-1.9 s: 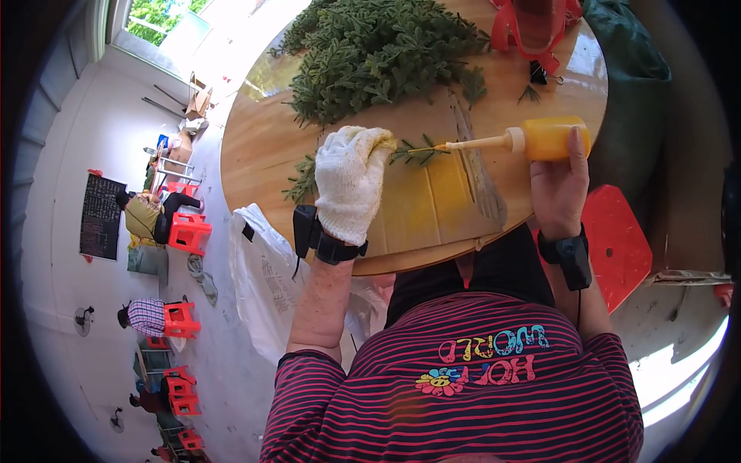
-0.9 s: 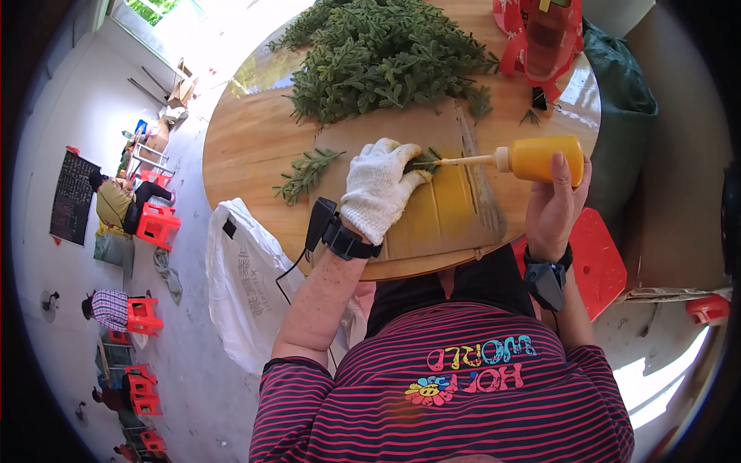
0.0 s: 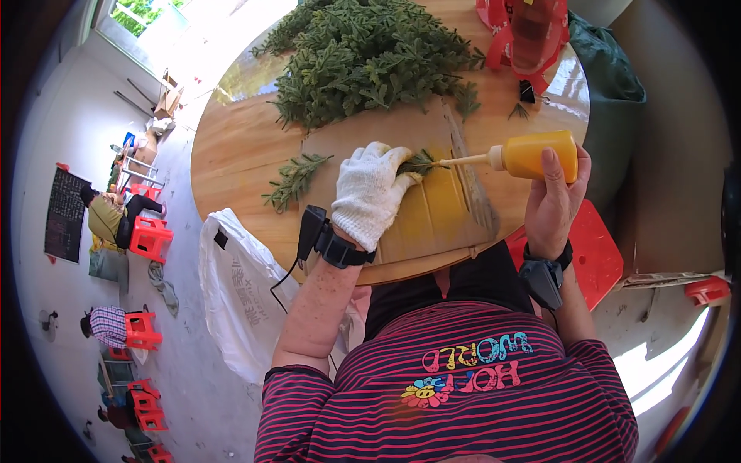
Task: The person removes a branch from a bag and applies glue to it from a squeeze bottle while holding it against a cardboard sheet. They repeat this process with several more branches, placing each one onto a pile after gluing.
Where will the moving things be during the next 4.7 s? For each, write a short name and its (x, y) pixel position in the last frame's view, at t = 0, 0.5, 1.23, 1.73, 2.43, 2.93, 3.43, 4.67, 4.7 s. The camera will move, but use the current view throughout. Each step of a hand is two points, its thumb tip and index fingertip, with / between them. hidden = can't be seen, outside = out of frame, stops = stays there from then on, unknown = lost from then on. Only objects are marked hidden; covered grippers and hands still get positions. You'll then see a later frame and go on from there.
yellow glue squeeze bottle: (535, 156) (551, 164) (563, 169) (534, 159) (531, 158) (541, 159) (547, 158) stops
small green fir sprig: (418, 163) (419, 163) (386, 156) (348, 152) stops
small green fir sprig: hidden hidden hidden hidden (362, 76) (337, 123) (422, 186) (410, 193) (409, 192)
left hand: (416, 178)/(407, 156) (413, 176)/(405, 156) (381, 170)/(370, 150) (340, 134)/(334, 122) (343, 96)/(345, 87) (315, 93)/(320, 86) (399, 144)/(403, 128) (394, 196)/(399, 175) (397, 199)/(400, 177)
right hand: (556, 151)/(564, 137) (573, 161)/(579, 146) (588, 165)/(587, 152) (554, 153)/(551, 144) (552, 155)/(549, 143) (565, 158)/(556, 145) (574, 157)/(561, 144) stops

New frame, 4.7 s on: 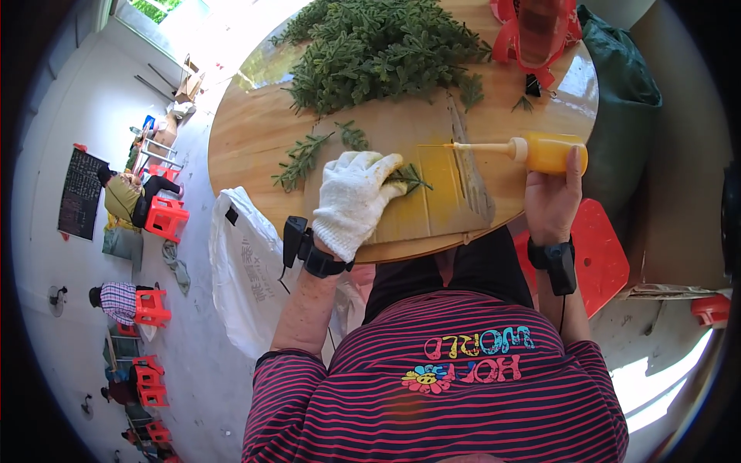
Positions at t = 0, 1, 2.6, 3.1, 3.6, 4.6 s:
yellow glue squeeze bottle: (551, 153) (527, 157) (533, 163) (544, 164) (527, 165) (576, 175)
left hand: (397, 184)/(400, 162) (404, 193)/(398, 167) stops
right hand: (579, 154)/(566, 139) (551, 150)/(554, 131) (555, 159)/(562, 139) (568, 158)/(571, 141) (548, 159)/(560, 139) (601, 170)/(600, 155)

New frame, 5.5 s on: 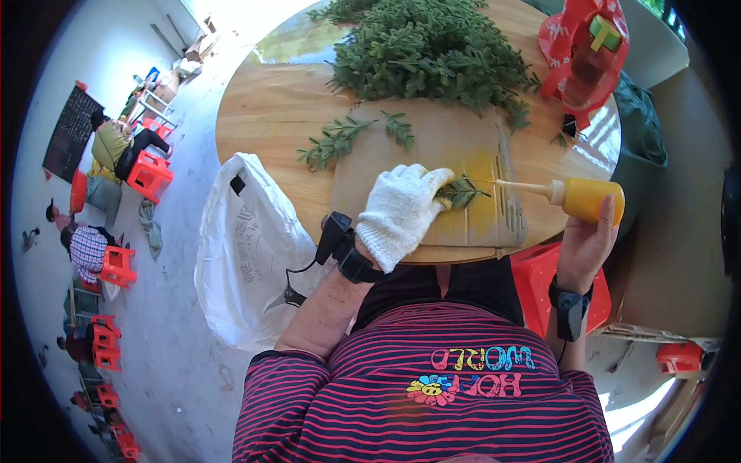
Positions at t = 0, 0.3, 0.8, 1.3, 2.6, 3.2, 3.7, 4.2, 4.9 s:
yellow glue squeeze bottle: (589, 199) (568, 191) (554, 183) (562, 183) (583, 186) (582, 191) (569, 186) (582, 189) (599, 193)
small green fir sprig: (398, 130) (398, 130) (398, 130) (390, 132) (471, 180) stops
small green fir sprig: (459, 191) (361, 165) (326, 173) stops
left hand: (439, 200)/(442, 176) (349, 176)/(350, 154) (406, 149)/(391, 118) (397, 140)/(387, 125) (450, 186)/(446, 173) (454, 202)/(452, 176) stops
right hand: (611, 201)/(605, 186) (592, 192)/(586, 177) (582, 190)/(573, 175) (585, 185)/(573, 169) (610, 191)/(599, 173) (606, 192)/(601, 174) (590, 186)/(594, 167) (602, 187)/(608, 167) (619, 192)/(620, 179)

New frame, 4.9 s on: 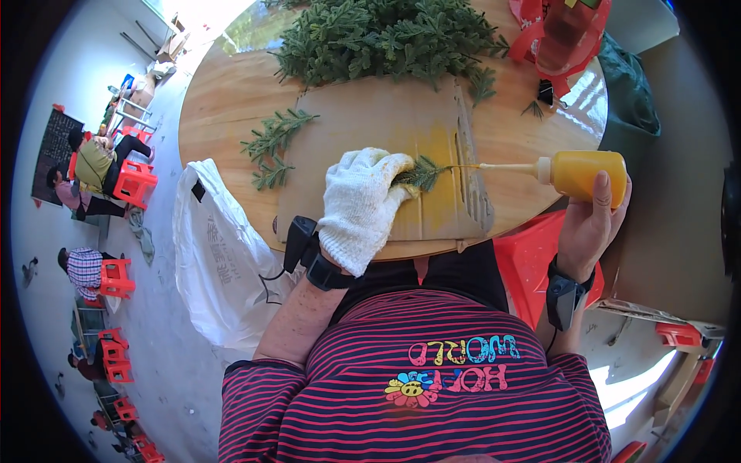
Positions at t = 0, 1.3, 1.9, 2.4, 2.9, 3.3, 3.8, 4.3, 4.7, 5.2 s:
yellow glue squeeze bottle: (585, 176) (519, 150) (524, 151) (532, 135) (536, 124) (536, 128) (534, 153) (531, 167) (538, 165) (541, 162)
small green fir sprig: (421, 175) (293, 111) hidden hidden hidden hidden hidden hidden hidden hidden
bunch of green fir sprigs: (277, 134) (278, 121) (323, 99) (235, 98) (272, 300) (272, 300) hidden hidden hidden hidden
left hand: (410, 192)/(408, 166) (278, 131)/(272, 107) (322, 112)/(309, 92) (262, 96)/(243, 79) (252, 260)/(239, 255) (235, 258)/(233, 249) (303, 95)/(303, 78) (356, 9)/(345, 7) (264, 51)/(264, 47) (273, 51)/(271, 46)
right hand: (608, 177)/(611, 160) (547, 143)/(538, 132) (549, 143)/(531, 129) (562, 133)/(546, 119) (560, 113)/(543, 100) (564, 122)/(546, 108) (563, 148)/(544, 135) (562, 164)/(538, 145) (567, 161)/(546, 142) (570, 157)/(550, 140)

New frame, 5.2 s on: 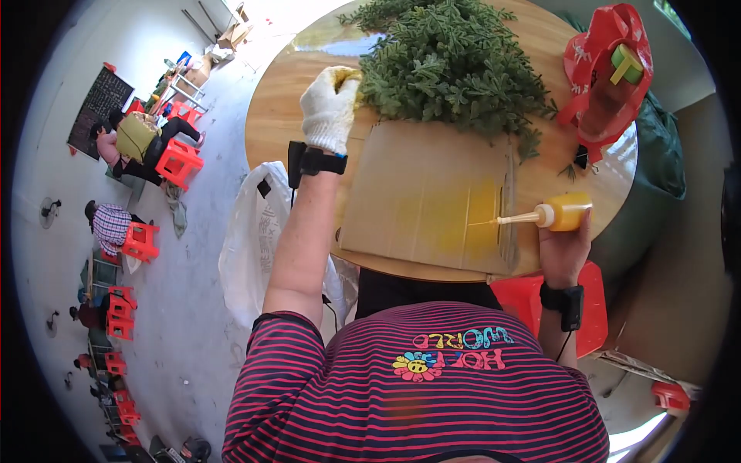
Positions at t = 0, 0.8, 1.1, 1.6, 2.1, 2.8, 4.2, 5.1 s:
yellow glue squeeze bottle: (566, 212) (578, 214) (592, 212) (595, 208) (591, 213) (596, 216) (575, 204) (569, 200)
small green fir sprig: (364, 93) (444, 191) (448, 193) (460, 192) (462, 191) (464, 202) (464, 191) (466, 192)
left hand: (357, 77)/(355, 71) (413, 203)/(416, 184) (420, 189)/(419, 164) (440, 201)/(444, 187) (447, 206)/(446, 188) (448, 212)/(449, 193) (451, 205)/(449, 180) (452, 206)/(451, 185)
right hand: (591, 211)/(577, 194) (604, 218)/(589, 198) (616, 215)/(604, 198) (618, 209)/(607, 194) (615, 214)/(605, 199) (620, 216)/(610, 201) (599, 207)/(593, 189) (590, 198)/(593, 182)

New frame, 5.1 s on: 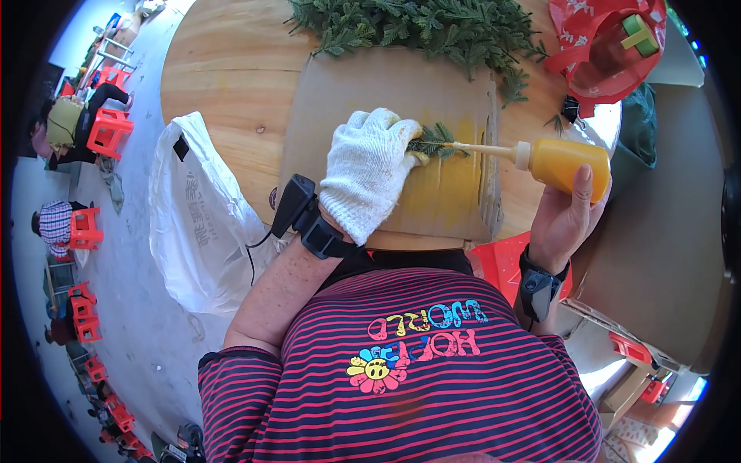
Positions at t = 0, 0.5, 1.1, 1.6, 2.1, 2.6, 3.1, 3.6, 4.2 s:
yellow glue squeeze bottle: (565, 166) (565, 158) (565, 158) (572, 177) (578, 194) (572, 188) (566, 188) (563, 190) (551, 173)
small green fir sprig: (433, 141) (435, 143) (437, 144) (439, 146) (436, 142) (380, 127) (415, 156) (413, 154) (278, 101)
left hand: (416, 158)/(415, 132) (415, 158)/(417, 133) (415, 159)/(417, 135) (416, 158)/(416, 136) (412, 156)/(413, 135) (351, 145)/(352, 119) (387, 178)/(391, 153) (385, 174)/(389, 149) (254, 80)/(248, 66)

